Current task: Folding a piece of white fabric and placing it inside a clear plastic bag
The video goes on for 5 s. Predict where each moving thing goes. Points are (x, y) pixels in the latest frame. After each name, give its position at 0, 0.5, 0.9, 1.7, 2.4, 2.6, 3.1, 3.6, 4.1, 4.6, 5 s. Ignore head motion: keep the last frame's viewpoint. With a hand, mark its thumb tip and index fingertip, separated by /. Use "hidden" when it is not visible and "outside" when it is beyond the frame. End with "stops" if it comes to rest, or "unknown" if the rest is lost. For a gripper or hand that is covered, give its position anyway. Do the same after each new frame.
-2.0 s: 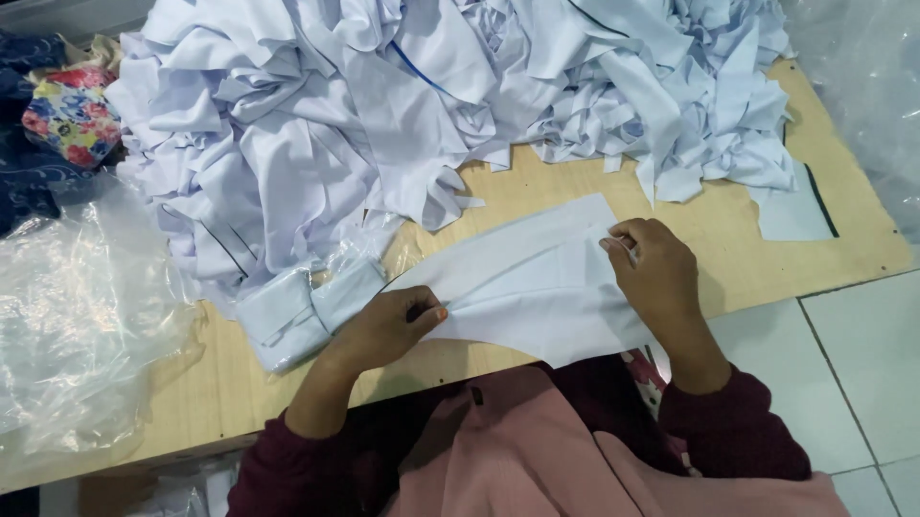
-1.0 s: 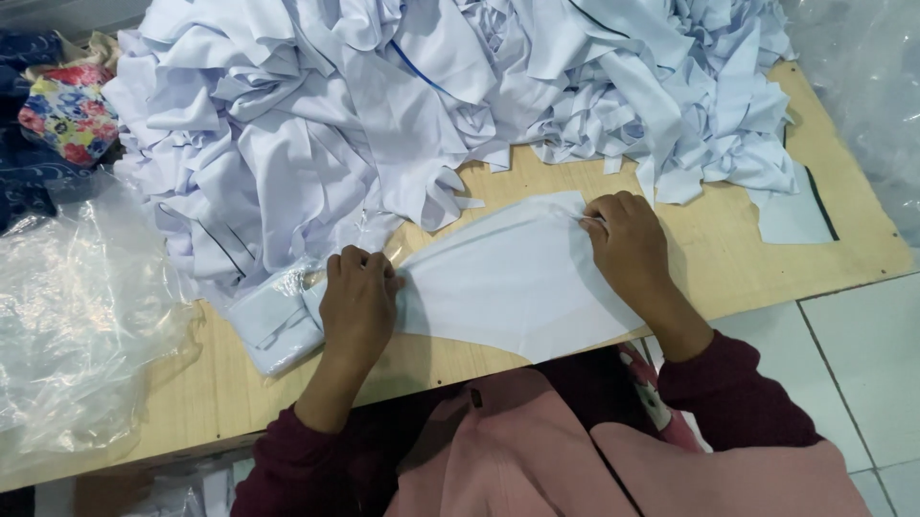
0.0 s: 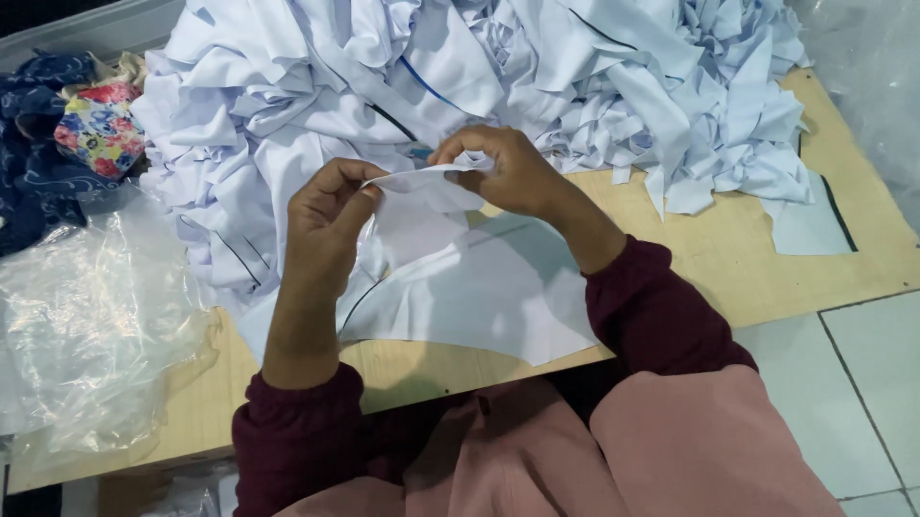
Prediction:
white fabric piece: (489, 294) (489, 294) (489, 294) (489, 294) (489, 294) (489, 294) (489, 294) (501, 324) (506, 306) (512, 289) (512, 289)
white fabric piece: (421, 201) (539, 199) (515, 252) (494, 264) (501, 271) (511, 269) (513, 270) (513, 268) (510, 268) hidden hidden
left hand: (380, 191)/(385, 179) (415, 260)/(412, 251) (364, 280)/(367, 287) (360, 295)/(355, 292) (369, 326)/(346, 290) (383, 332)/(355, 290) (408, 328)/(431, 304) (425, 301)/(417, 304) (398, 294)/(397, 271) (404, 300)/(416, 293) (402, 294)/(412, 298)
right hand: (449, 177)/(442, 165) (635, 112)/(629, 103) (641, 185)/(649, 194) (584, 212)/(588, 207) (627, 295)/(638, 253) (642, 291)/(639, 269) (631, 311)/(619, 271) (598, 287)/(604, 283) (560, 222)/(557, 205) (605, 240)/(597, 241) (613, 244)/(600, 251)

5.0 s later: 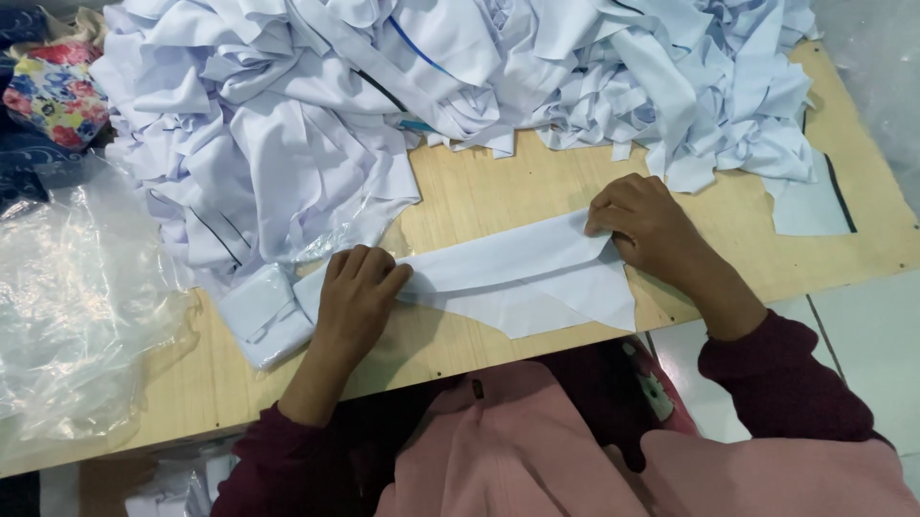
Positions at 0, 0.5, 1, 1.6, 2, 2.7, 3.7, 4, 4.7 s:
white fabric piece: (510, 273) (517, 273) (514, 261) (517, 258) (519, 256) (519, 244) (514, 237) (512, 235) (524, 242)
left hand: (392, 277)/(403, 280) (465, 317)/(469, 296) (493, 282)/(495, 266) (500, 281)/(498, 265) (483, 277)/(494, 258) (492, 268)/(492, 264) (409, 285)/(410, 280) (402, 285)/(398, 278) (397, 276)/(394, 253)
right hand: (609, 225)/(596, 231) (607, 332)/(600, 296) (578, 236)/(579, 229) (611, 258)/(596, 250) (607, 253)/(602, 249) (594, 224)/(597, 225) (612, 192)/(622, 190) (624, 192)/(634, 187) (664, 237)/(643, 235)

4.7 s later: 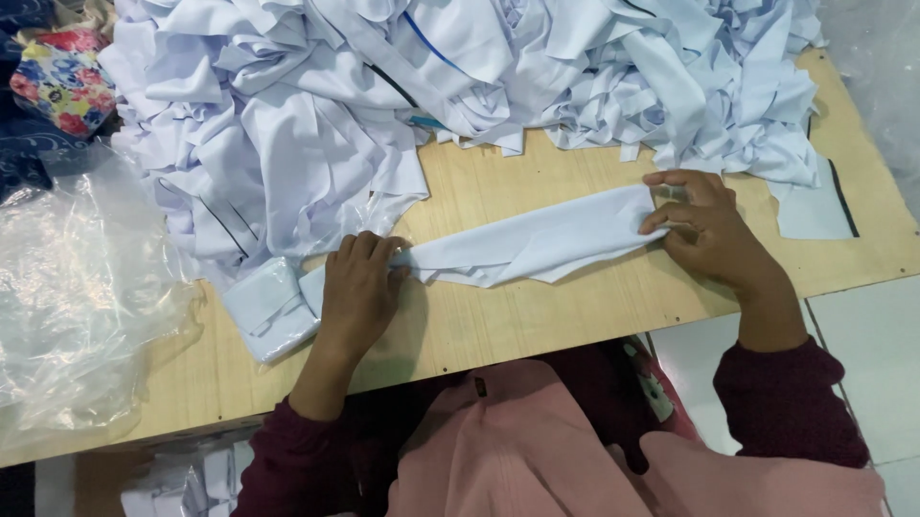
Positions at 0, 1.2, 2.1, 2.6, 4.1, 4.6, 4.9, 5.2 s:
white fabric piece: (529, 238) (564, 233) (539, 237) (493, 251) (497, 229) (496, 221) (493, 222) (494, 214)
left hand: (401, 269)/(399, 246) (462, 259)/(447, 195) (480, 243)/(471, 233) (466, 270)/(456, 283) (472, 260)/(470, 247) (472, 241)/(466, 241) (474, 269)/(471, 246) (475, 226)/(468, 222)
right hand: (667, 237)/(647, 234) (451, 261)/(446, 228) (612, 207)/(620, 176) (523, 187)/(505, 168) (518, 251)/(513, 233) (496, 283)/(492, 258) (496, 270)/(496, 254) (505, 224)/(499, 215)

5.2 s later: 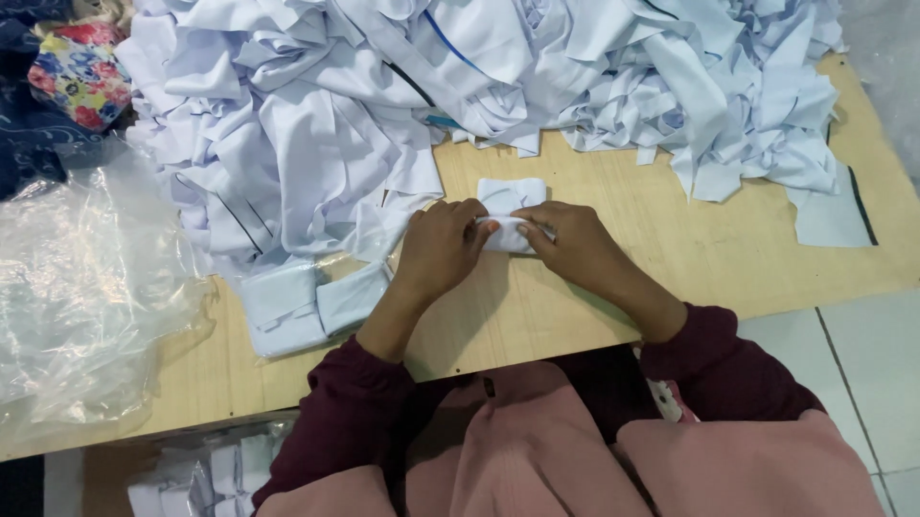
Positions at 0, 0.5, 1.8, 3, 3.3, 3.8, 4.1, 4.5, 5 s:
white fabric piece: (510, 215) (503, 207) (487, 201) (503, 155) (491, 154) (531, 119) (496, 126) (501, 133) (491, 145)
clear plastic bag with folded white fabric: (316, 303) (316, 303) (316, 303) (316, 303) (356, 280) (469, 270) (471, 270) (457, 260) (453, 259)
left hand: (492, 227)/(483, 223) (465, 193)/(465, 197) (491, 197)/(481, 162) (390, 267)/(405, 238) (393, 282)/(391, 246) (450, 172)/(459, 160) (471, 177)/(468, 169) (462, 158)/(461, 152) (461, 161)/(458, 143)
right hand: (522, 225)/(515, 217) (504, 237)/(500, 211) (482, 207)/(473, 148) (516, 145)/(515, 125) (506, 141)/(506, 123) (551, 104)/(548, 88) (514, 105)/(508, 95) (514, 114)/(511, 110) (498, 133)/(493, 115)

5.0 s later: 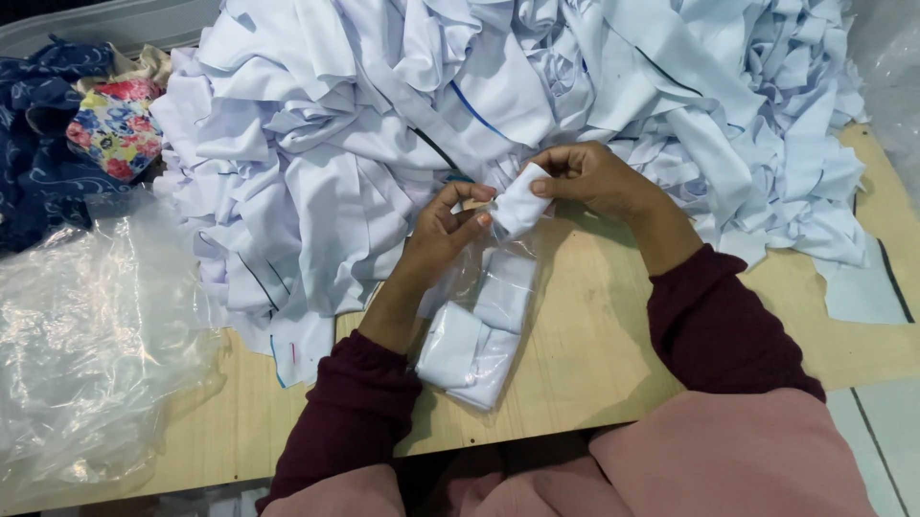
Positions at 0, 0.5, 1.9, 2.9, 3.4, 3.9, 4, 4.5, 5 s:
white fabric piece: (519, 201) (521, 171) (527, 214) (551, 175) (563, 173) (532, 180) (529, 184) (536, 178) (534, 171)
left hand: (489, 216)/(486, 198) (480, 211)/(489, 194) (495, 256)/(479, 249) (494, 224)/(477, 206) (503, 209)/(507, 203) (497, 195)/(501, 192) (496, 196)/(498, 193) stops
right hand: (527, 191)/(522, 171) (535, 162)/(538, 133) (543, 181)/(523, 168) (568, 154)/(558, 143) (575, 151)/(570, 146) (539, 164)/(541, 153) (535, 167)/(537, 153) (550, 153)/(545, 145) (554, 144)/(543, 145)

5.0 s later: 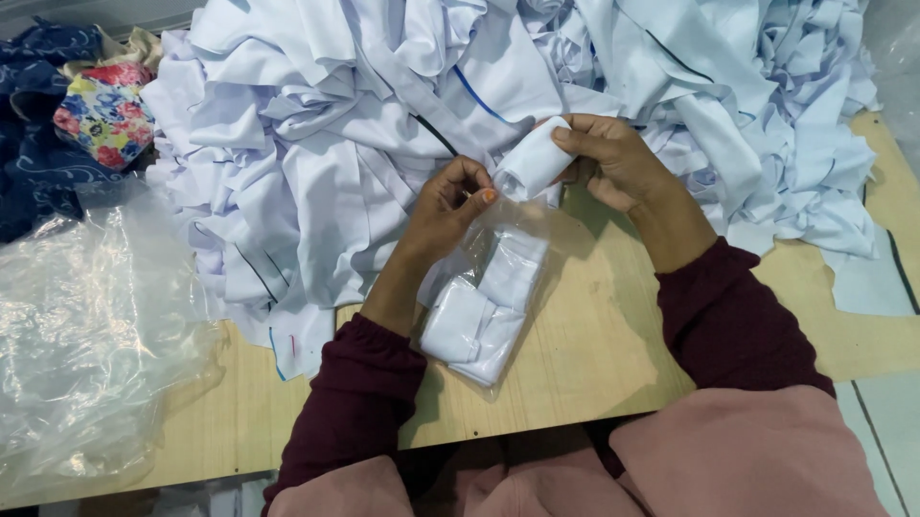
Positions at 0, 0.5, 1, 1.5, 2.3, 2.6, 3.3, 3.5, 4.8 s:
white fabric piece: (533, 161) (525, 157) (518, 174) (513, 188) (489, 192) (489, 193) (478, 201) (477, 207) (466, 221)
clear plastic bag with folded white fabric: (486, 299) (485, 299) (480, 296) (478, 296) (475, 292) (474, 292) (472, 285) stops
left hand: (499, 192)/(491, 187) (494, 189)/(486, 184) (482, 181)/(474, 177) (487, 187)/(480, 174) (468, 176)/(474, 152) (476, 196)/(484, 186) (477, 190)/(479, 178) (477, 190)/(486, 178) (462, 174)/(475, 178)
right hand: (554, 133)/(542, 134) (549, 132)/(537, 132) (530, 153)/(527, 150) (526, 168)/(520, 144) (496, 164)/(493, 147) (492, 167)/(491, 151) (480, 185)/(489, 164) (486, 181)/(492, 165) (463, 219)/(471, 198)

